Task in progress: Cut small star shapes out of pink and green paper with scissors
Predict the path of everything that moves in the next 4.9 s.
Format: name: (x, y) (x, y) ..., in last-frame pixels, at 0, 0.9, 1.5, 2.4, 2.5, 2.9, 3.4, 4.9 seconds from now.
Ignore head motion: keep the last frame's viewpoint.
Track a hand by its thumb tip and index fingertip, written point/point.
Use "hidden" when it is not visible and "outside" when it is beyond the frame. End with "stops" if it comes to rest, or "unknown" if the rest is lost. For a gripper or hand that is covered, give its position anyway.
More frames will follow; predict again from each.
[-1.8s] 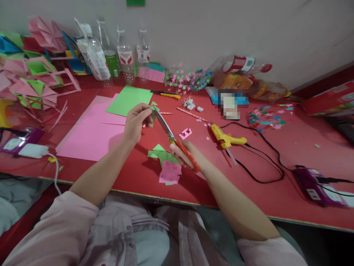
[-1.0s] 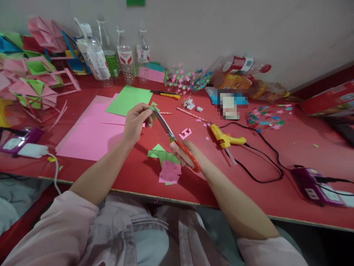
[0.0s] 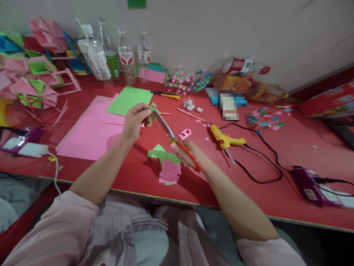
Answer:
red-handled scissors: (174, 138) (174, 138) (173, 139) (173, 139) (173, 139) (178, 134) (190, 124) (192, 126)
green paper strip: (154, 109) (154, 122) (159, 126) (159, 126) (159, 126) (160, 124) (173, 133) (175, 131)
left hand: (151, 110)/(149, 113) (151, 110)/(150, 112) (153, 112)/(152, 115) (154, 112)/(152, 116) (154, 112)/(153, 115) (154, 112)/(153, 114) (166, 123)/(164, 125) (177, 129)/(170, 133)
right hand: (165, 143)/(179, 153) (169, 141)/(176, 154) (166, 142)/(173, 153) (163, 141)/(175, 152) (163, 142)/(175, 151) (169, 137)/(177, 147) (177, 135)/(182, 138) (177, 133)/(183, 138)

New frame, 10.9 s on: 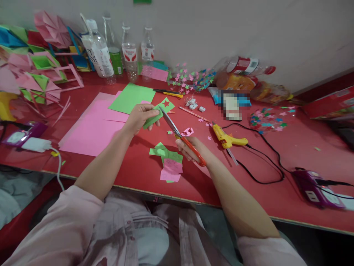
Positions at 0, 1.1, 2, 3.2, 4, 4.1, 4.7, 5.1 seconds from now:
green paper strip: (158, 112) (162, 114) (160, 114) (164, 113) (158, 109) (160, 109) (155, 102) (152, 107)
left hand: (160, 111)/(158, 117) (161, 111)/(155, 114) (160, 110)/(155, 114) (166, 108)/(158, 115) (159, 104)/(154, 109) (160, 106)/(157, 111) (156, 100)/(155, 109) (161, 103)/(160, 109)
right hand: (171, 139)/(181, 148) (173, 140)/(180, 150) (172, 138)/(180, 149) (171, 135)/(176, 150) (172, 135)/(181, 147) (174, 134)/(182, 147) (174, 133)/(182, 146) (171, 135)/(178, 149)

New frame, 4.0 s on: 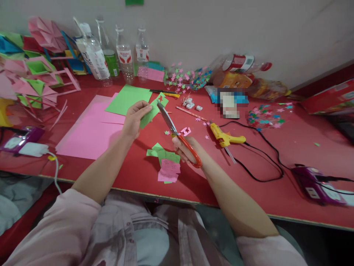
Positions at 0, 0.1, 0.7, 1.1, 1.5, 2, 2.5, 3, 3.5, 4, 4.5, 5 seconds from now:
green paper strip: (153, 110) (155, 109) (150, 103) (146, 108) (141, 108) (142, 106) (141, 105) (141, 104) (143, 105) (142, 105) (143, 106) (147, 109)
left hand: (153, 105)/(149, 110) (155, 106)/(152, 111) (150, 101)/(150, 110) (155, 104)/(155, 109) (154, 102)/(154, 111) (153, 106)/(153, 118) (153, 106)/(151, 120) (152, 107)/(149, 120) (154, 110)/(150, 122) (154, 111)/(150, 123) (154, 109)/(151, 121) (155, 105)/(155, 120)

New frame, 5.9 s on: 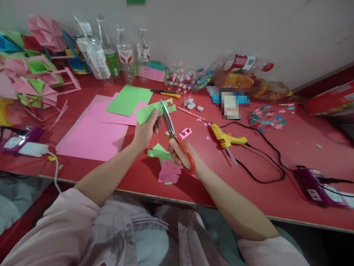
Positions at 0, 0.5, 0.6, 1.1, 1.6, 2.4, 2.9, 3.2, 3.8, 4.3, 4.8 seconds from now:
red-handled scissors: (174, 135) (174, 135) (174, 135) (186, 127) (196, 123) (177, 137) stops
green paper strip: (150, 112) (149, 111) (149, 111) (158, 118) (174, 125) (153, 97) (157, 95) stops
left hand: (158, 106)/(158, 122) (158, 105)/(158, 121) (157, 105)/(158, 121) (168, 118)/(163, 131) (179, 138)/(171, 145) (150, 108)/(143, 114) (155, 109)/(148, 116) stops
right hand: (168, 136)/(173, 151) (170, 136)/(177, 150) (169, 136)/(177, 149) (176, 131)/(182, 143) (178, 135)/(184, 139) (167, 144)/(181, 149) (168, 144)/(177, 152) (170, 143)/(177, 154) (171, 139)/(178, 153) stops

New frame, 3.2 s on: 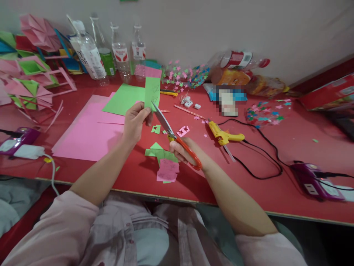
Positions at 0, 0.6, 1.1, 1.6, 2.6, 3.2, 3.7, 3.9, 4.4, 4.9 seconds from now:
green paper strip: (152, 93) (152, 93) (153, 93) (153, 93) (145, 96) (145, 97) (145, 96) (145, 95) (154, 90) (162, 98)
right hand: (167, 141)/(174, 152) (168, 137)/(175, 151) (168, 138)/(176, 151) (167, 138)/(176, 150) (167, 136)/(171, 150) (167, 135)/(171, 150) (166, 134)/(172, 149) (165, 134)/(172, 149) (162, 137)/(172, 149) (164, 139)/(174, 151)

